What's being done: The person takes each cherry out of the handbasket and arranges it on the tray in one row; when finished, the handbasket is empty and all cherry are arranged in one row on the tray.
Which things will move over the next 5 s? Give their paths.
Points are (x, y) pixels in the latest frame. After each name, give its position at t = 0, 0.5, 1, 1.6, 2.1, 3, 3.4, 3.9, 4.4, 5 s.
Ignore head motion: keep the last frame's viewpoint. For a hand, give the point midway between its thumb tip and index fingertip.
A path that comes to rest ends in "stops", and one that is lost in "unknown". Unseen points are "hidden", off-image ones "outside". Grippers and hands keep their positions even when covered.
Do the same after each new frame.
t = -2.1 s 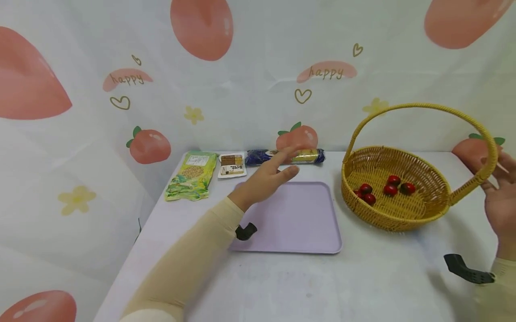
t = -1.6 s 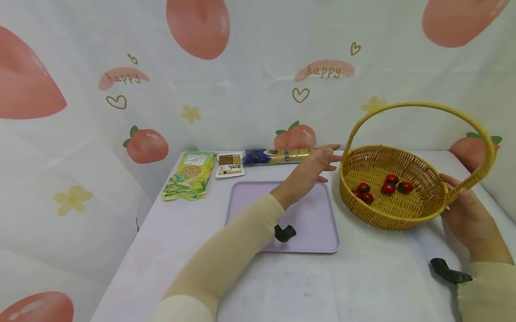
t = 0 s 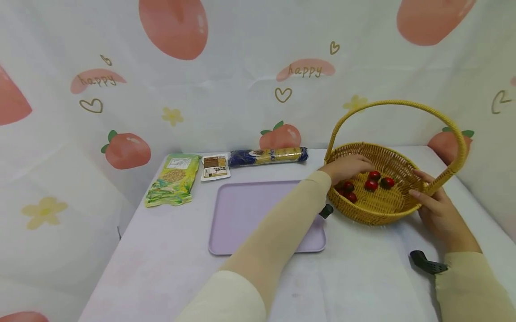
red cherry: (348, 186) hidden hidden hidden (334, 163) (299, 199) (301, 205) (309, 205) stops
left hand: (375, 166) (361, 183) (368, 168) (370, 159) (340, 163) (304, 200) (305, 208) (312, 209) stops

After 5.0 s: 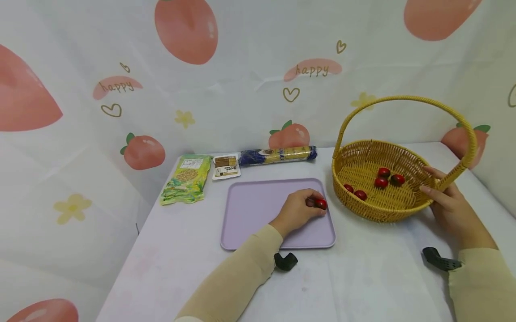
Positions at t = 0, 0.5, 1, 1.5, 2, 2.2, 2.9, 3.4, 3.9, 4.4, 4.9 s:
red cherry: (348, 189) (348, 189) (348, 189) (348, 189) (348, 189) (352, 184) (367, 166) (355, 168) (333, 176) (308, 185) (306, 203)
left hand: (323, 207) (322, 192) (340, 161) (371, 145) (368, 182) (366, 187) (374, 171) (362, 167) (340, 178) (313, 188) (310, 204)

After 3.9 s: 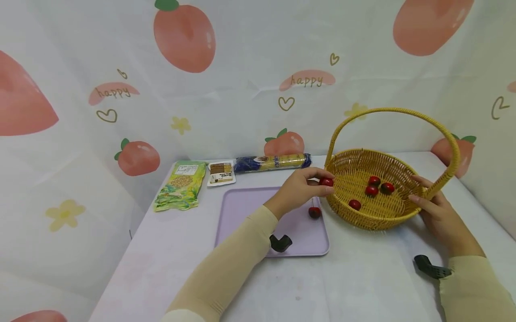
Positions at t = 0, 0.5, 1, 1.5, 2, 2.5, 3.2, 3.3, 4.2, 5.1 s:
red cherry: (327, 182) (302, 192) (300, 209) stops
red cherry: (355, 205) (355, 205) (355, 205) (355, 205) (355, 205) (355, 205) (355, 205) (355, 205) (355, 205) (369, 189)
left hand: (333, 185) (307, 194) (304, 211) (305, 211) (306, 211) (306, 202) (306, 177) (313, 173) (370, 181) (373, 192)

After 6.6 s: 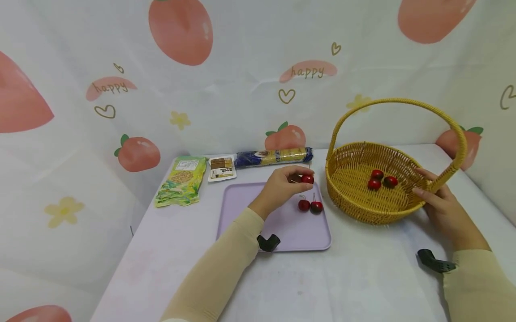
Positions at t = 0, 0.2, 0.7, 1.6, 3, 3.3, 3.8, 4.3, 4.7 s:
red cherry: (307, 180) (299, 186) (292, 201) stops
left hand: (312, 180) (302, 188) (294, 202) (294, 205) (286, 178) (301, 168) (345, 149) (377, 149) (392, 149)

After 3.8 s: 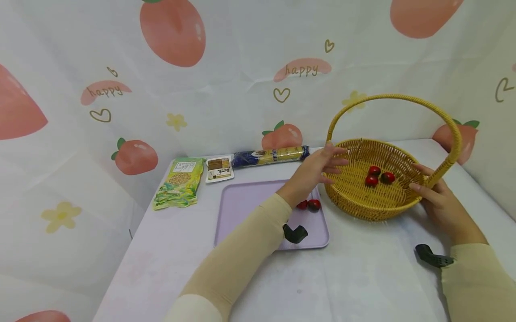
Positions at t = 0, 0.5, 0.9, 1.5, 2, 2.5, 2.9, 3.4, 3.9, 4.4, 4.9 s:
red cherry: (371, 181) (371, 181) (371, 181) hidden hidden (368, 162) (347, 167) (318, 178) (282, 189) (276, 200) (279, 202)
left hand: (340, 147) (372, 146) (387, 145) (382, 186) (380, 183) (374, 164) (356, 171) (324, 180) (287, 189) (278, 202) (281, 204)

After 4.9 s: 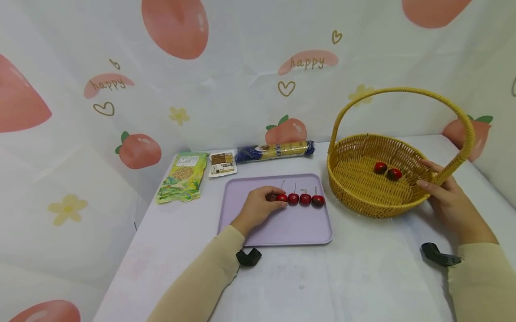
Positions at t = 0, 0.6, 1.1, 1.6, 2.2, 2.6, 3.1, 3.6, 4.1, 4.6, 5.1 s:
left hand: (284, 200) (284, 198) (284, 199) (284, 199) (284, 199) (282, 189) (275, 165) (306, 146) (339, 133) (377, 128) (400, 128)

